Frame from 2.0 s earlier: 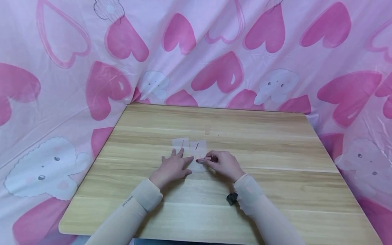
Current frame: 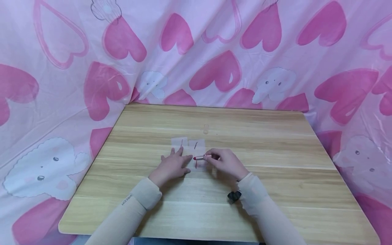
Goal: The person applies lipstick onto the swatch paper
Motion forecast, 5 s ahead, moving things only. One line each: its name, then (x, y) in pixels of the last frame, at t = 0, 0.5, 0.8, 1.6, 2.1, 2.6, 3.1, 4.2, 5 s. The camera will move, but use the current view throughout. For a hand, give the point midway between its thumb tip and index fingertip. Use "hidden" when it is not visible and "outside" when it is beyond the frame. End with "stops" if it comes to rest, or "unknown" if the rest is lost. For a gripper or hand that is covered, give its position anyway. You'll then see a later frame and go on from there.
red lipstick in metallic tube: (203, 157) (204, 147) (204, 146) (201, 146) stops
left hand: (191, 164) (192, 159) (195, 151) (202, 145) stops
right hand: (205, 159) (207, 148) (207, 147) (201, 151) stops

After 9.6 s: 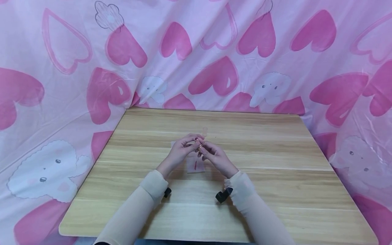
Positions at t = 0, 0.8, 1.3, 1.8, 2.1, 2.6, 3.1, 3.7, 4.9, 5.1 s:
red lipstick in metallic tube: (200, 146) (209, 141) (208, 142) (207, 141) (206, 142) (203, 144) stops
left hand: (202, 142) (200, 133) (208, 128) (206, 129) (205, 126) (197, 122) (196, 123) (199, 126) (202, 130) (202, 130)
right hand: (198, 146) (208, 145) (206, 146) (205, 146) (205, 146) (202, 146) stops

